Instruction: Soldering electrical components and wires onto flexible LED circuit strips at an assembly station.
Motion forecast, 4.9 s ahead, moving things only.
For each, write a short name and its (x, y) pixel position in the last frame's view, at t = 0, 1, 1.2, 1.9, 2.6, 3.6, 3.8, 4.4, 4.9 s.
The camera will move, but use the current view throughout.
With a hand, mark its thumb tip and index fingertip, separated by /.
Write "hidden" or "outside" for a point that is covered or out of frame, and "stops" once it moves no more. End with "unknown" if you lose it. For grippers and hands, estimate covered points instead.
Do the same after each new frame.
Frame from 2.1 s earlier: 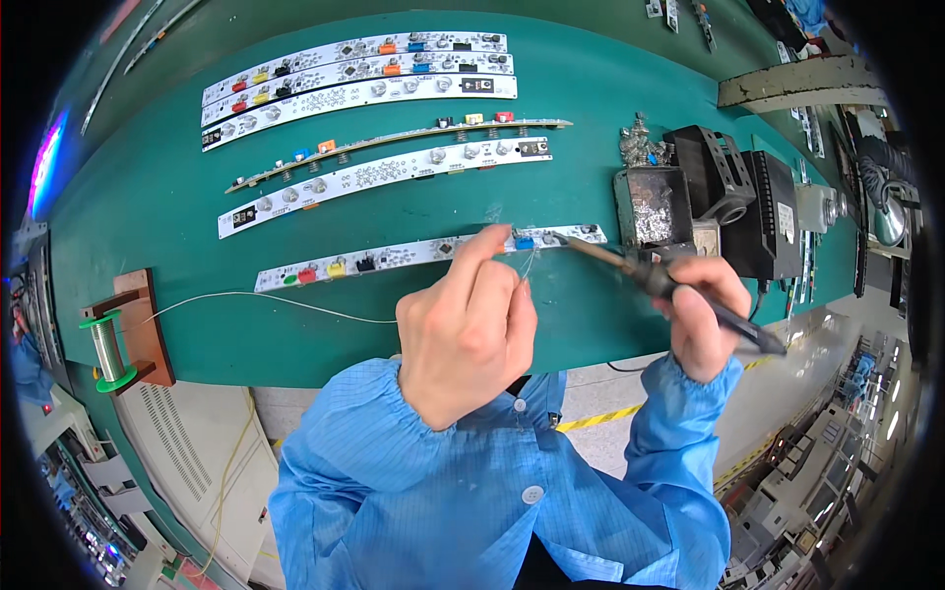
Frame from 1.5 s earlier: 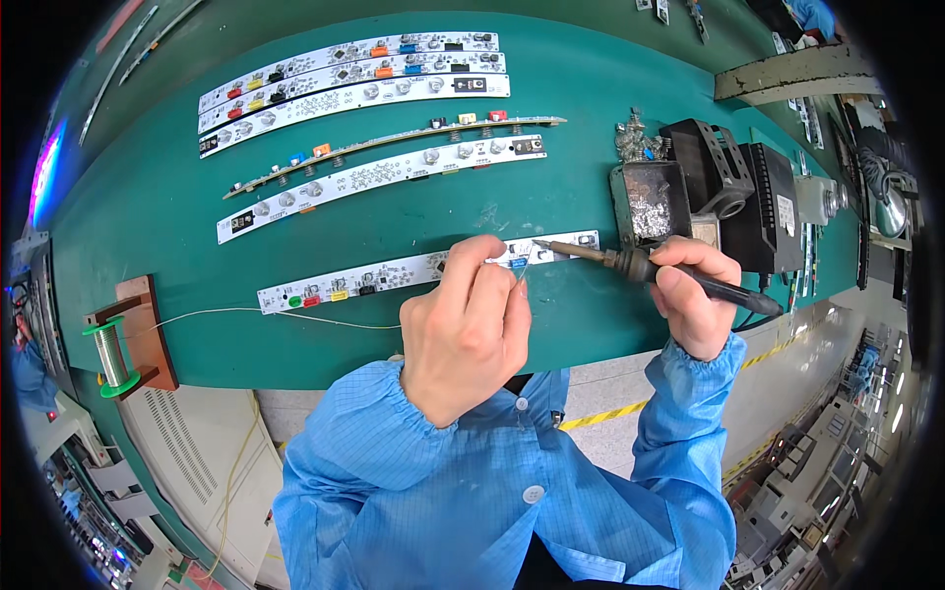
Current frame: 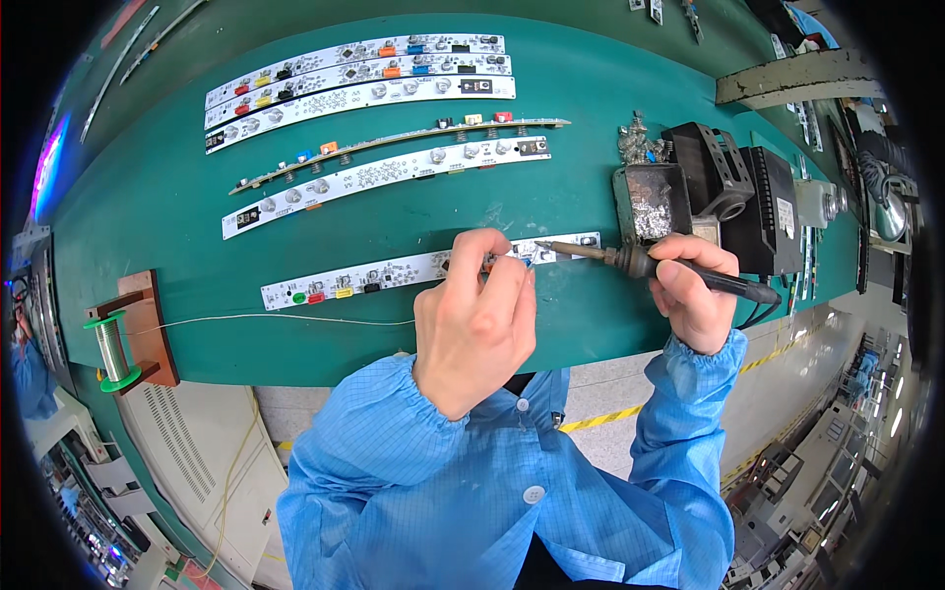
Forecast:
soldering iron: (653, 265) (667, 291) (640, 272) (633, 255) (668, 254) (648, 269) stops
solder wire: (340, 320) (336, 332) (314, 352) (329, 362) stops
white LED circuit strip: (428, 267) (419, 267) (419, 267) (413, 277) (430, 283) (431, 284) (428, 284) (426, 291) (430, 284)
left hand: (522, 278)/(517, 281) (524, 330)/(520, 335) (467, 373)/(464, 376) (268, 314)/(252, 297) (263, 306)/(259, 290) (234, 305)/(233, 292) (233, 303)/(233, 288) (216, 305)/(231, 283) (233, 301)/(236, 279)
right hand: (663, 268)/(652, 252) (664, 329)/(671, 295) (620, 304)/(637, 267) (600, 273)/(626, 242) (624, 277)/(665, 248) (612, 293)/(652, 265) (606, 299)/(650, 271) (609, 317)/(648, 276) (607, 302)/(650, 276)

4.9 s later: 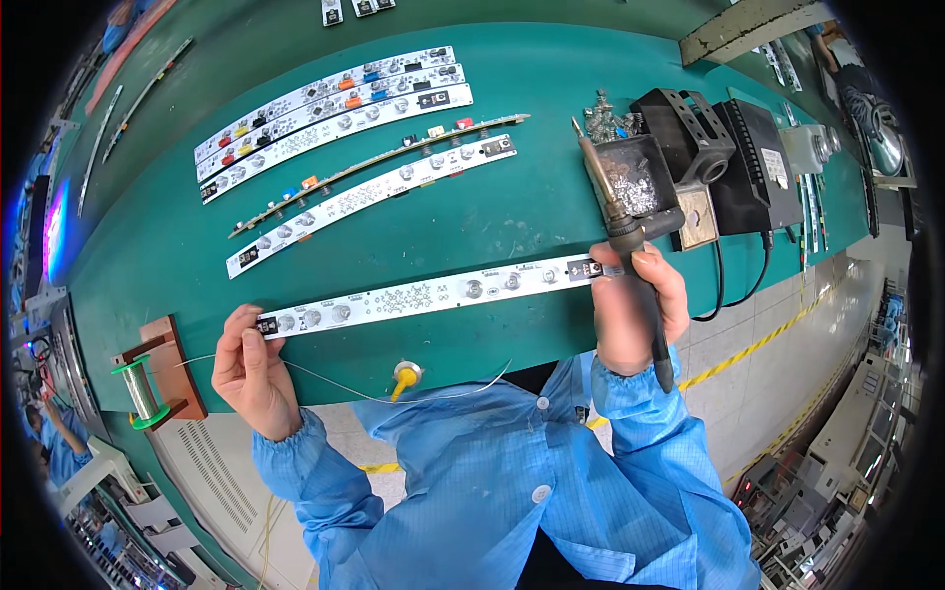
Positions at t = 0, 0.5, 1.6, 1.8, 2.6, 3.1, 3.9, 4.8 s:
soldering iron: (631, 251) (631, 248) (630, 252) (636, 233) (591, 143) (567, 152) (582, 156) (599, 55)
white LED circuit strip: (433, 295) (430, 288) (169, 70) stops
left hand: (245, 334)/(245, 313) (263, 334)/(249, 308) (180, 163)/(176, 156) (210, 154)/(207, 145) (216, 150)/(213, 139) (218, 150)/(214, 141) (217, 161)/(209, 150) (210, 164)/(204, 152)
right hand: (595, 286)/(632, 252) (592, 285)/(633, 250) (610, 270)/(627, 225) (622, 267)/(637, 222) (585, 175)/(595, 126) (552, 184)/(575, 145) (573, 195)/(584, 150) (557, 93)/(584, 41)

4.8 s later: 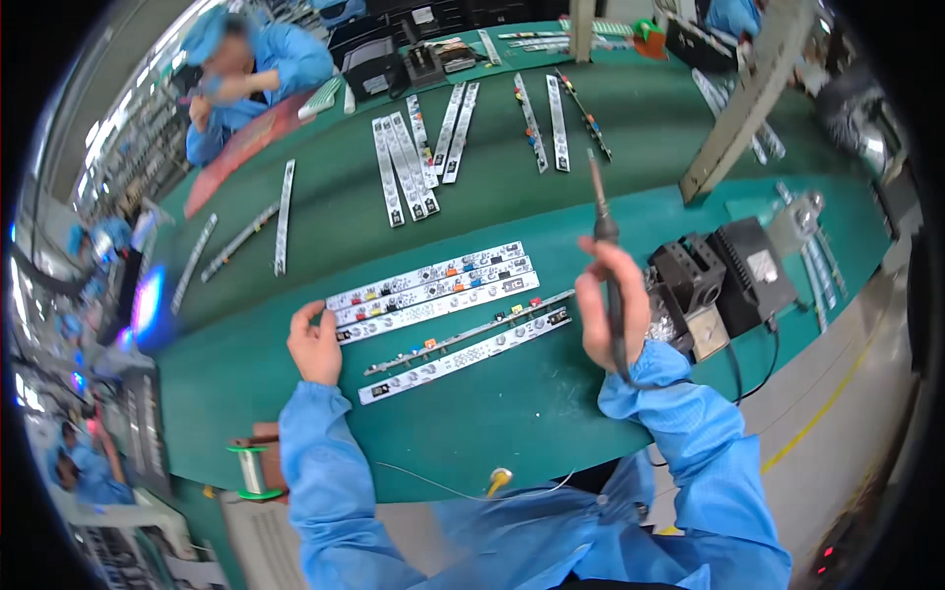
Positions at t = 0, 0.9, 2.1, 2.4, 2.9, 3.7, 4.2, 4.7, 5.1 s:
soldering iron: (607, 251) (550, 284) (549, 278) (552, 282) (552, 279) (556, 279) (559, 277) (560, 279) (567, 271)
bunch of white LED circuit strips: (419, 155) (417, 138) (427, 143) (412, 148) (405, 158) (394, 163) (388, 158) (322, 146) (229, 234)
left hand: (329, 313)/(321, 302) (442, 173)/(428, 160) (460, 176)/(437, 169) (445, 188)/(420, 185) (439, 189)/(379, 174) (403, 217)/(358, 196) (386, 206)/(353, 187) (310, 181)/(314, 182) (226, 269)/(221, 244)
right hand: (585, 283)/(596, 245) (541, 326)/(549, 283) (541, 321)/(552, 282) (543, 325)/(552, 283) (543, 322)/(554, 278) (545, 323)/(554, 280) (547, 316)/(555, 275) (545, 316)/(549, 277) (547, 311)/(554, 265)

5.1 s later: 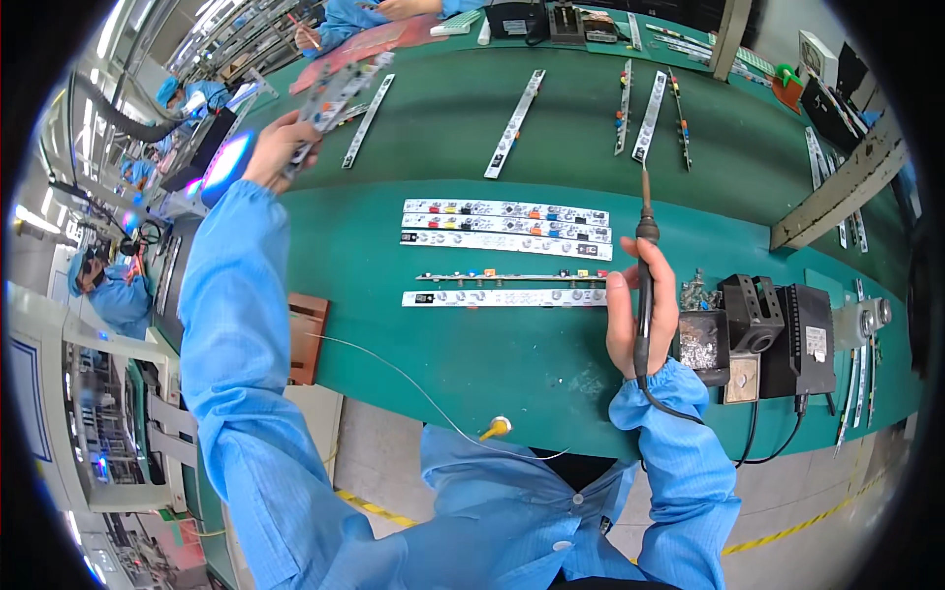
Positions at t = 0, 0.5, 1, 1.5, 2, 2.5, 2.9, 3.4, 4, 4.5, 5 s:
soldering iron: (647, 251) (639, 257) (659, 259) (668, 271) (655, 268) (686, 269) (684, 266) (686, 258) stops
bunch of white LED circuit strips: (331, 106) (526, 97) (575, 69) (652, 104) (536, 58) (265, 226) (260, 266) (256, 264) (267, 260) (261, 269) (259, 277)
left hand: (317, 135)/(320, 114) (528, 145)/(481, 114) (594, 97)/(582, 96) (652, 136)/(630, 117) (477, 97)/(469, 72) (246, 288)/(225, 257) (249, 306)/(232, 300) (225, 296)/(219, 295) (242, 289)/(237, 281) (214, 288)/(211, 289) (214, 338)/(209, 355)
right hand: (613, 282)/(636, 240) (610, 286)/(632, 248) (634, 285)/(660, 259) (644, 290)/(677, 274) (627, 297)/(664, 272) (647, 294)/(680, 261) (650, 294)/(679, 259) (657, 291)/(683, 254) stops

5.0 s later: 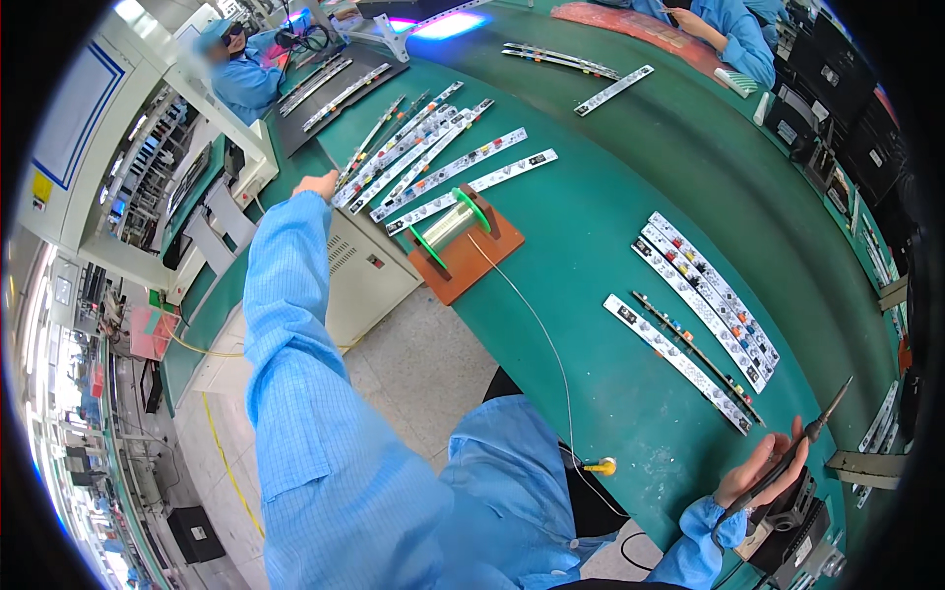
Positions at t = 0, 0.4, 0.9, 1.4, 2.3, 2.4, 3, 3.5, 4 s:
soldering iron: (805, 438) (805, 434) (798, 449) (777, 411) (773, 411) (775, 407) (778, 411) (795, 436) (807, 439)
white LED circuit strip: (701, 354) (701, 354) (701, 354) (701, 354) (703, 355) (703, 352) (694, 354) (720, 327) (654, 302)
bunch of white LED circuit strips: (424, 150) (423, 149) (452, 150) stops
left hand: (332, 174)/(314, 185) (346, 176)/(344, 173) (364, 141)/(362, 136) (629, 301)/(630, 258) (616, 276)/(609, 276) (618, 278)/(610, 277) (620, 278)/(612, 276) (618, 217)/(614, 210) (651, 86)/(682, 97)
right hand: (773, 445)/(808, 435) (776, 441)/(808, 431) (767, 451)/(802, 442) (753, 419)/(787, 399) (758, 412)/(785, 392) (757, 411)/(784, 391) (756, 415)/(786, 396) (765, 430)/(801, 423) (780, 433)/(816, 431)

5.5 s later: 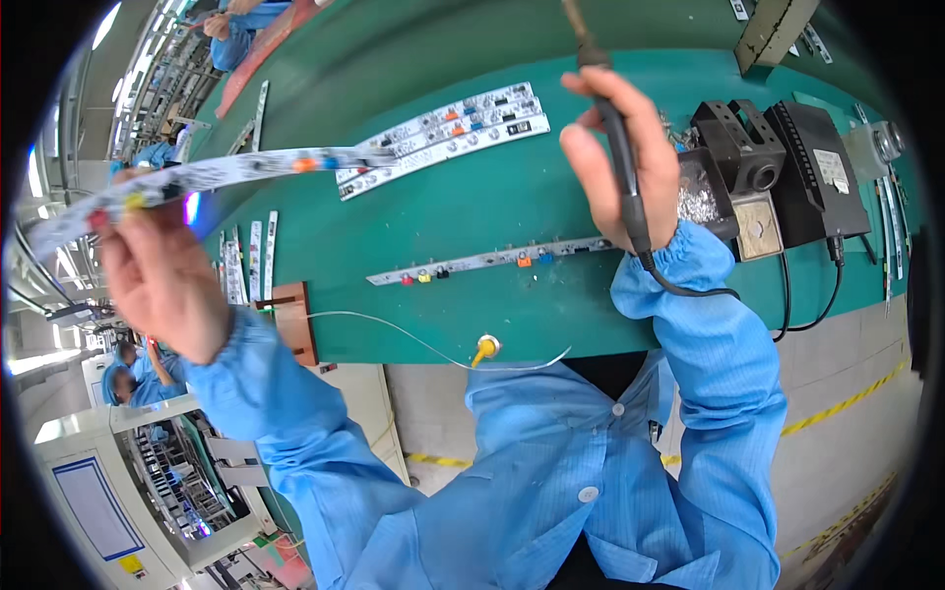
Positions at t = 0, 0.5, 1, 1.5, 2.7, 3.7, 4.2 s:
soldering iron: (605, 96) (533, 146) (524, 166) (526, 170) (538, 151) (572, 121) (595, 109)
solder wire: (421, 342) (421, 342) (421, 342) (421, 342) (421, 342) (415, 348) (451, 323)
white LED circuit strip: (207, 174) (402, 206) (422, 212) (431, 218) (464, 232) stops
white LED circuit strip: (495, 258) (495, 258) (495, 258) (495, 258) (472, 252) stops
left hand: (127, 221)/(121, 182) (319, 226)/(329, 202) (351, 226)/(360, 203) (336, 232)/(344, 209) (390, 261)/(359, 237) (585, 395)/(586, 397) (593, 328)/(597, 317)
right hand: (573, 136)/(588, 73) (525, 200)/(513, 132) (531, 226)/(500, 165) (537, 222)/(503, 170) (553, 196)/(520, 142) (558, 165)/(549, 107) (583, 156)/(587, 94)

